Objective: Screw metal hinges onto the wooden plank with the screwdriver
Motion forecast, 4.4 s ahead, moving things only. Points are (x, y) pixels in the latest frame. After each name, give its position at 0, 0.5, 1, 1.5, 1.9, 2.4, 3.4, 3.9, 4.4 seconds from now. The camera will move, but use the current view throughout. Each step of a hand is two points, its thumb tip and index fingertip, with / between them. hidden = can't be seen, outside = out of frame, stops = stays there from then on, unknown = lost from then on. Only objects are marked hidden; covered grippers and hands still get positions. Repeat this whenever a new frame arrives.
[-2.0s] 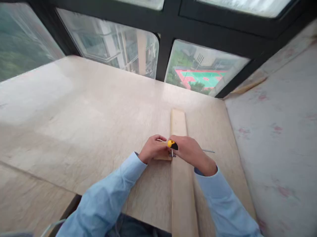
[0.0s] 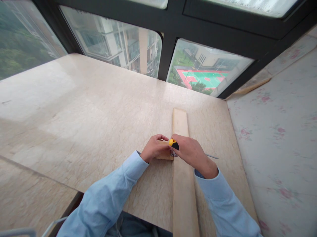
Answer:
yellow and black screwdriver: (175, 145) (178, 144) (176, 145) (180, 144) (178, 143) (176, 145) (181, 140) (177, 144) (177, 145)
right hand: (172, 146)/(173, 144) (172, 145)/(176, 143) (172, 146)/(173, 145) (174, 145)/(176, 144) (173, 144)/(176, 143) (173, 146)/(174, 144) (174, 142)/(180, 143) (173, 145)/(174, 143) (173, 146)/(174, 145)

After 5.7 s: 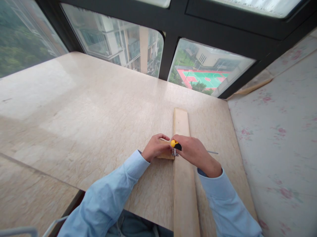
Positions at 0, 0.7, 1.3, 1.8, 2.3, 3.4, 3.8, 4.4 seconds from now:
yellow and black screwdriver: (177, 145) (182, 141) (179, 145) (180, 145) (181, 143) (138, 115) (113, 119) (150, 116)
dark metal screw: hidden hidden hidden hidden (173, 145) (130, 123) (120, 127) (107, 132)
right hand: (175, 147)/(173, 145) (175, 142)/(178, 140) (175, 146)/(174, 144) (174, 147)/(172, 142) (175, 144)/(176, 141) (134, 119)/(134, 117) (115, 123)/(114, 120) (140, 118)/(142, 115)

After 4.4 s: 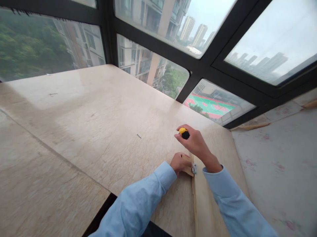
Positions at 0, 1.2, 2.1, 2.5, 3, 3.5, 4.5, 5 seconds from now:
yellow and black screwdriver: (185, 134) (237, 170) (228, 167) (230, 165) (230, 169) (232, 171) stops
small wooden block: (188, 170) (187, 165) stops
right hand: (176, 135)/(177, 132) (232, 168)/(243, 160) (223, 168)/(232, 156) (228, 166)/(239, 151) (228, 169)/(242, 153) (226, 169)/(244, 154) (232, 169)/(248, 156) (234, 169)/(250, 159)

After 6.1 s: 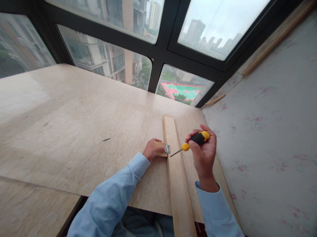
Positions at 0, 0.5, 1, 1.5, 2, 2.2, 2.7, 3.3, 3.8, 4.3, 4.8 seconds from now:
yellow and black screwdriver: (193, 142) (189, 140) (185, 140) (183, 145) (187, 144) (186, 144) (186, 147) (188, 143) (189, 143) (185, 140) (186, 137)
right hand: (190, 140)/(202, 127) (186, 139)/(197, 127) (182, 140)/(192, 127) (179, 145)/(188, 131) (183, 145)/(196, 138) (183, 147)/(196, 140) (184, 150)/(196, 141) (186, 144)/(198, 136) (187, 145)/(199, 138) (183, 139)/(192, 128) (183, 137)/(193, 122)

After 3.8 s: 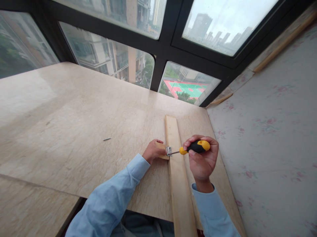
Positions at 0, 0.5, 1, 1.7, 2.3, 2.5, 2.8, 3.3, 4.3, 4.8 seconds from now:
yellow and black screwdriver: (192, 148) (188, 143) (189, 141) (188, 138) (190, 141) (188, 140) (191, 139) (201, 151) (172, 154) (171, 154)
right hand: (190, 150)/(203, 142) (185, 142)/(195, 131) (185, 140)/(198, 124) (189, 139)/(197, 124) (191, 140)/(198, 124) (185, 140)/(197, 123) (191, 139)/(204, 125) (191, 145)/(194, 133) (169, 154)/(168, 156) (169, 154)/(168, 155)

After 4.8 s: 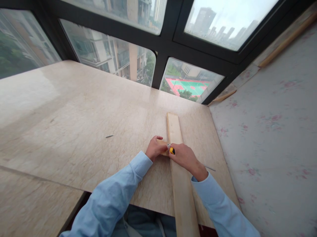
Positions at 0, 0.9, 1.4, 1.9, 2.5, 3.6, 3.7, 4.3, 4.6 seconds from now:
yellow and black screwdriver: (173, 151) (176, 151) (174, 150) (174, 152) (175, 150) (152, 130) (151, 131) (122, 130) (122, 129)
small wooden block: (162, 145) (164, 146) (163, 146) (163, 146) (163, 146) (156, 150) (155, 151) (95, 150) (93, 150)
dark metal screw: hidden hidden hidden hidden hidden (139, 135) (135, 136) (119, 141) (111, 138)
right hand: (171, 150)/(170, 152) (172, 152)/(169, 150) (171, 150)/(171, 152) (172, 152)/(170, 153) (170, 150)/(171, 154) (143, 132)/(140, 132) (142, 132)/(140, 132) (122, 139)/(121, 139) (120, 137)/(120, 137)

